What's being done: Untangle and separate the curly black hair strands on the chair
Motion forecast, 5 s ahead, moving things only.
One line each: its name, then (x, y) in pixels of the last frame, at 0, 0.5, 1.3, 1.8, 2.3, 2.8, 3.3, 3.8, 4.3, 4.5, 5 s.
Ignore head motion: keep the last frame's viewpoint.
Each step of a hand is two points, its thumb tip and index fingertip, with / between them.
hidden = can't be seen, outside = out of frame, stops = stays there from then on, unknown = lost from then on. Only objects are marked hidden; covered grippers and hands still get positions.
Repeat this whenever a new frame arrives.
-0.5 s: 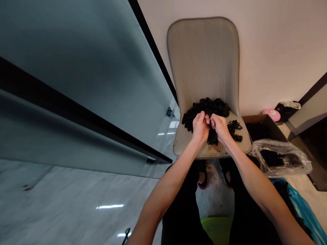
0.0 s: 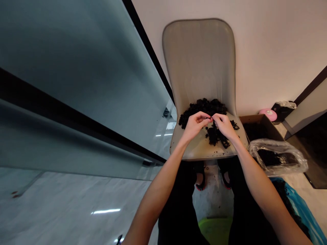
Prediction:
curly black hair strand bunch: (213, 131) (212, 135) (210, 133) (207, 135) (214, 131) (215, 131) (215, 136) (211, 134) (211, 130) stops
left hand: (210, 119)/(209, 118) (214, 126)/(207, 123) (205, 115)/(204, 123) (200, 113)/(202, 118) (213, 114)/(212, 117) (215, 118)/(212, 119) (214, 125)/(211, 133) (207, 112)/(206, 120) (199, 110)/(203, 112) (202, 111)/(204, 113) (203, 110)/(204, 115)
right hand: (212, 115)/(212, 123) (208, 117)/(211, 127) (208, 113)/(213, 124) (202, 119)/(203, 127) (216, 112)/(215, 121) (213, 114)/(214, 124) (208, 125)/(212, 133) (206, 116)/(208, 125) (210, 114)/(210, 125) (213, 112)/(212, 126) (213, 114)/(210, 118)

